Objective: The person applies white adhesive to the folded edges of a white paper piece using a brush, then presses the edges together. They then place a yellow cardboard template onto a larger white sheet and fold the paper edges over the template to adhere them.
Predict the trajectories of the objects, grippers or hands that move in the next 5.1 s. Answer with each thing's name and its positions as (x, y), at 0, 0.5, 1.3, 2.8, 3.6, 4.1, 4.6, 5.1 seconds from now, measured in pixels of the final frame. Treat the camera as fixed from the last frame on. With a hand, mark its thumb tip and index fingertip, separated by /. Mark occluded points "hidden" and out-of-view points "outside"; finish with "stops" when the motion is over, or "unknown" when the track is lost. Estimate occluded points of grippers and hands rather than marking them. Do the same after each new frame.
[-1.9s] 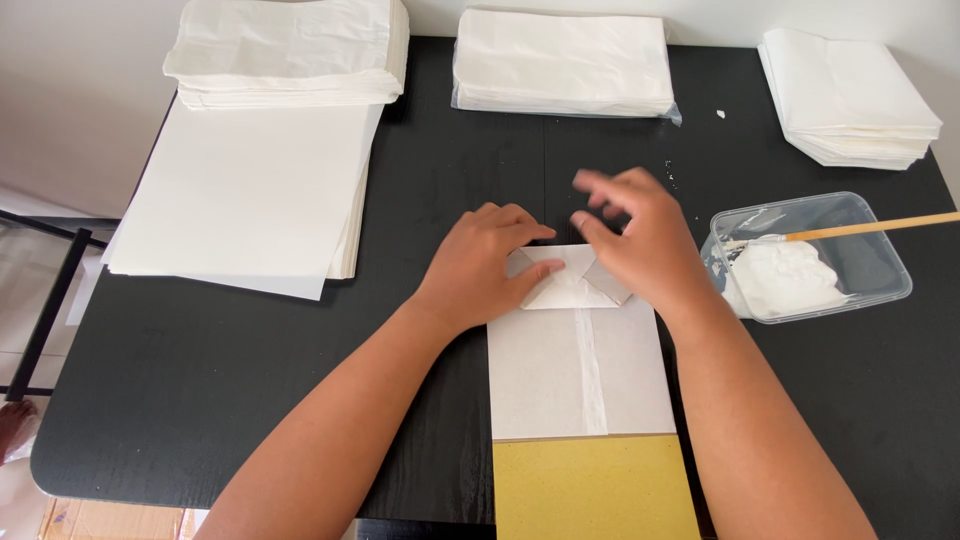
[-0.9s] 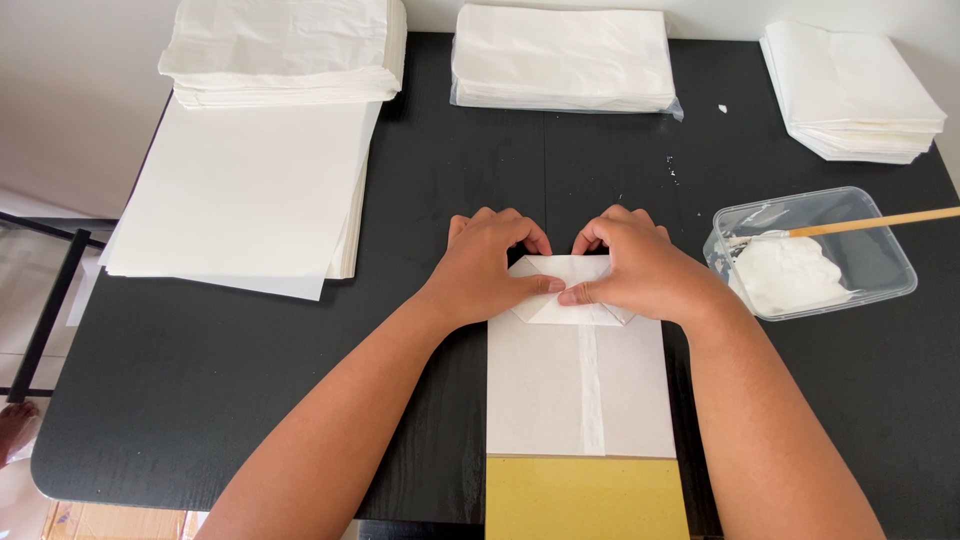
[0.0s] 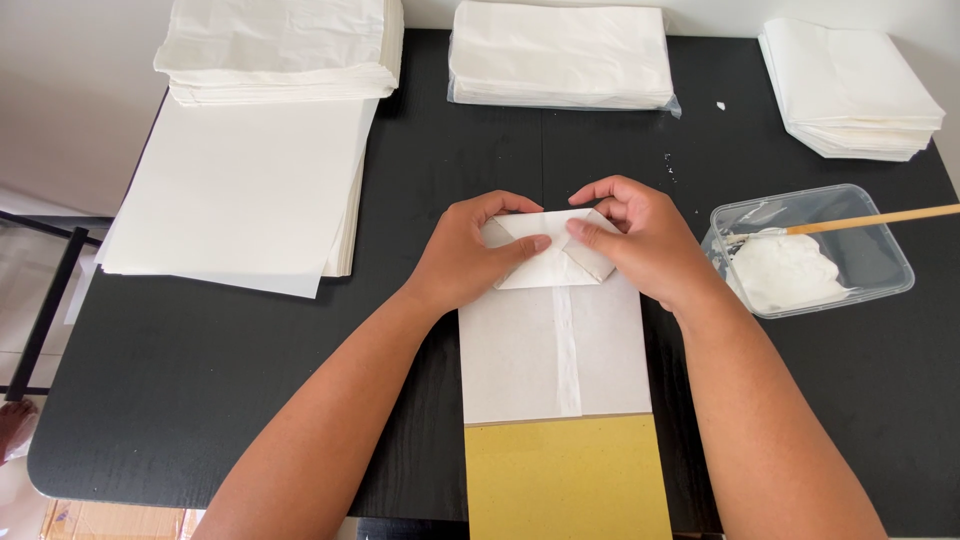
white folded paper bag: (552, 321) (562, 301) (597, 211) (573, 287) (559, 305) (555, 309) stops
yellow cardboard template: (559, 430) (563, 414) (522, 362) (566, 411) (556, 427) (553, 430) stops
left hand: (543, 238)/(541, 211) (563, 261)/(557, 174) (659, 389)/(682, 282) (540, 197)/(530, 187) (523, 200)/(523, 207) (548, 228)/(533, 208) (551, 243)/(535, 207) (517, 195)/(529, 203)
right hand: (571, 233)/(570, 208) (588, 206)/(592, 180) (694, 135)/(698, 130) (608, 187)/(603, 187) (596, 193)/(586, 209) (571, 221)/(574, 195) (581, 224)/(576, 176) (600, 196)/(577, 177)

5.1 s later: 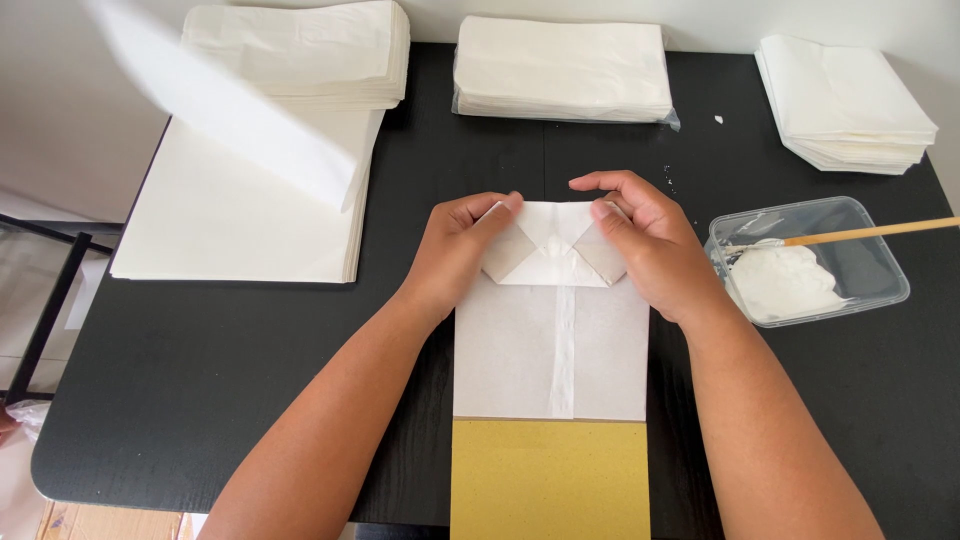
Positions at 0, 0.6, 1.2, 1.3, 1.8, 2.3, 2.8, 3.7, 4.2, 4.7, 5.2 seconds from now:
white folded paper bag: (552, 312) (549, 305) (550, 303) (551, 303) (551, 319) (566, 342) (643, 152) (516, 128) (508, 141) (529, 145) (577, 191)
yellow cardboard template: (549, 430) (549, 418) (551, 415) (551, 417) (549, 437) (549, 464) (499, 156) (428, 16) (428, 22) (466, 17) (519, 41)
left hand: (520, 202)/(532, 210) (494, 174)/(531, 207) (538, 233)/(531, 192) (539, 229)/(531, 193) (533, 215)/(533, 209) (549, 231)/(554, 232) (516, 233)/(529, 185) (366, 66)/(410, 81) (354, 63)/(394, 76) (389, 39)/(416, 56) (429, 57)/(456, 60)
right hand: (601, 204)/(579, 186) (568, 278)/(558, 245) (577, 224)/(575, 224) (580, 219)/(577, 219) (581, 218)/(589, 200) (597, 240)/(588, 247) (762, 139)/(745, 172) (597, 217)/(593, 245) (570, 233)/(564, 269) (583, 235)/(575, 267) (631, 299)/(630, 334)

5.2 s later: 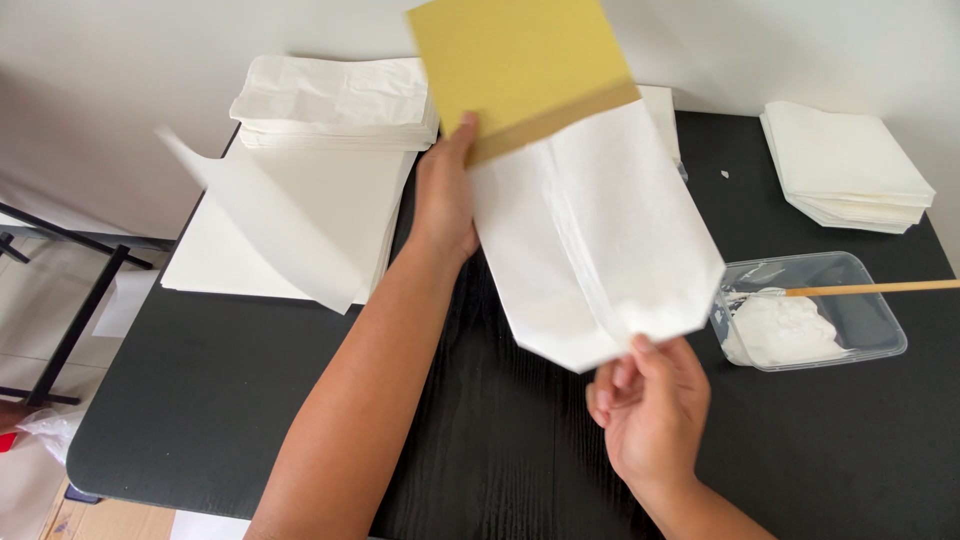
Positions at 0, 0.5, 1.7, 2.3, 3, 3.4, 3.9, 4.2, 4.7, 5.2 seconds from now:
white folded paper bag: (588, 237) (596, 257) (596, 205) (577, 172) (530, 154) (671, 195) (619, 217) (662, 206) (530, 190) (580, 201)
yellow cardboard template: (543, 108) (507, 102) (561, 332) stops
left hand: (463, 115)/(486, 117) (435, 120)/(459, 125) (497, 313)/(516, 243) (548, 278)/(542, 244) (522, 255)/(510, 214) (527, 256)/(521, 222) (575, 321)/(554, 220) (502, 257)/(464, 197) (526, 270)/(530, 231) (560, 315)/(558, 270)
right hand: (636, 339)/(633, 372) (654, 363)/(639, 386) (694, 279)/(700, 267) (682, 267)/(678, 247) (662, 274)/(665, 242) (683, 265)/(696, 254) (656, 277)/(664, 243) (694, 264)/(706, 236) (557, 346)/(569, 268) (647, 285)/(651, 261)

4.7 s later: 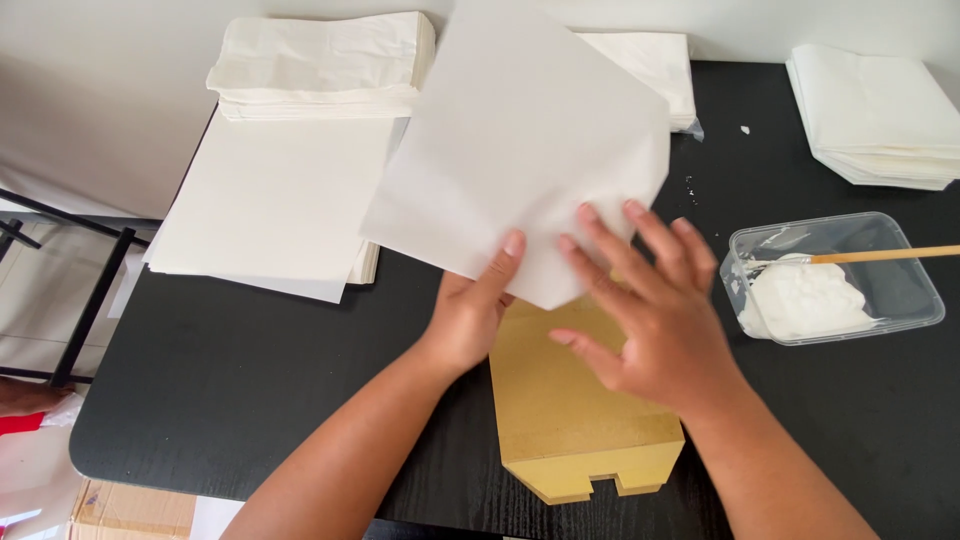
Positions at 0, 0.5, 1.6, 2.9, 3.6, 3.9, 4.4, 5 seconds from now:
white folded paper bag: (518, 153) (574, 163) (573, 152) (907, 88) (878, 91) (861, 101) stops
yellow cardboard template: (561, 315) (561, 315) (561, 315) (561, 315) (562, 286) (559, 287) (535, 266) (490, 343)
left hand: (517, 243)/(524, 200) (555, 291)/(553, 241) (522, 243)/(539, 229) (542, 266)/(551, 237) (554, 283)/(563, 251) (547, 309)/(531, 237) (500, 260)/(445, 217) (380, 276)/(372, 274)
right hand: (555, 324)/(565, 239) (653, 255)/(658, 227) (677, 263)/(696, 191) (914, 120)/outside (823, 134)/(852, 99) (704, 201)/(689, 153) (591, 414)/(562, 302) (589, 392)/(563, 314)

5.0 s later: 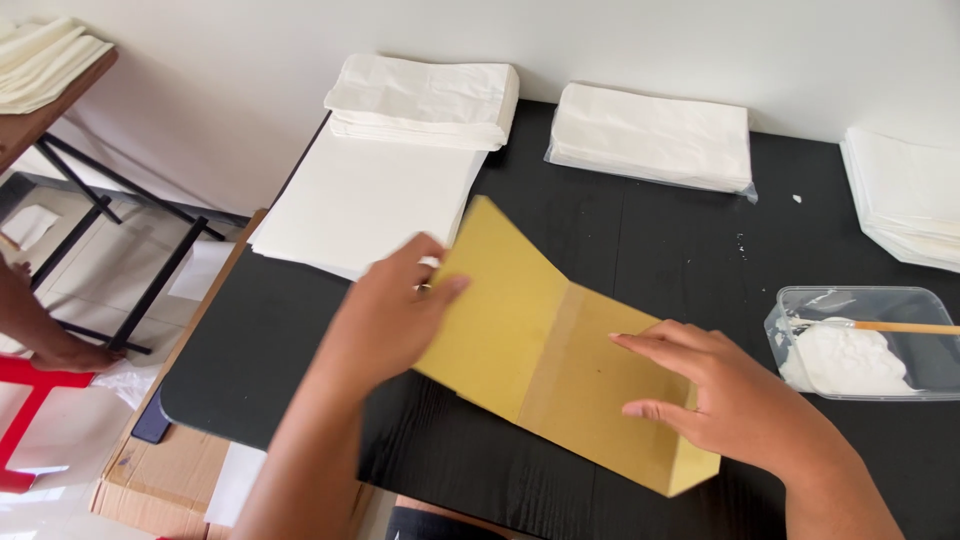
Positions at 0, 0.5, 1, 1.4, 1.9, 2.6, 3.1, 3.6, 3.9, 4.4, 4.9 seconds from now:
yellow cardboard template: (543, 354) (543, 343) (569, 334) stops
white paper sheet: (375, 204) (375, 204) (366, 206) (365, 181) (371, 165) (374, 197) (403, 209) (405, 205) (406, 206) (406, 198) (420, 209)
left hand: (461, 278)/(450, 276) (479, 440)/(458, 431) (357, 289)/(368, 260) (324, 230)/(342, 229) (311, 187)/(325, 193) (369, 254)/(369, 250) (440, 150)/(450, 105) (449, 146)/(441, 116) (446, 146)/(446, 115) (428, 125)/(426, 123) (422, 138)/(443, 107)
right hand: (630, 413)/(611, 338) (604, 386)/(591, 326) (634, 379)/(613, 319) (636, 379)/(616, 316) (637, 380)/(617, 315) (439, 273)/(416, 228) (430, 249)/(423, 256) (446, 241)/(425, 239) (449, 234)/(426, 231) (425, 252)/(422, 272) (476, 246)/(470, 232)

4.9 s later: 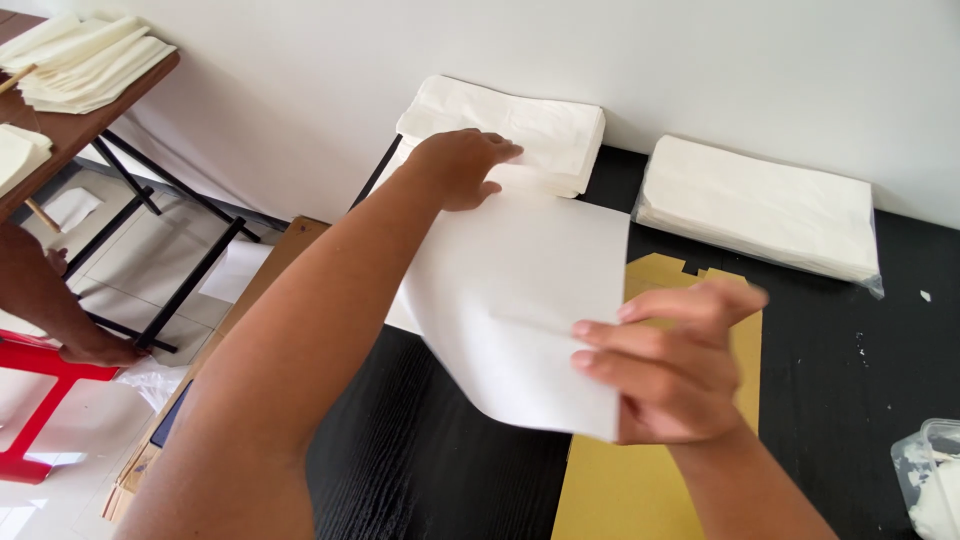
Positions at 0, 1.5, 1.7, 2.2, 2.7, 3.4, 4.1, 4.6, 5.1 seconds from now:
yellow cardboard template: (638, 462) (651, 437) (646, 442) (645, 455) (768, 401) outside outside (916, 367) (822, 420)
white paper sheet: (513, 300) (629, 252) (629, 267) (612, 282) (447, 192) (696, 390) (697, 453) (724, 366) (622, 317)
thick stack of long white paper bags: (502, 132) (519, 152) stops
left hand: (493, 183)/(519, 150) (511, 244)/(517, 253) (509, 246)/(516, 258) (509, 247)/(513, 254) (410, 237)/(408, 232) (603, 403)/(594, 309) (637, 455)/(614, 312) (629, 450)/(609, 361) (654, 434)/(636, 347)
right hand: (603, 386)/(589, 357) outside/(676, 474) outside/(629, 520) outside/(624, 532) outside/(918, 505) outside outside outside outside

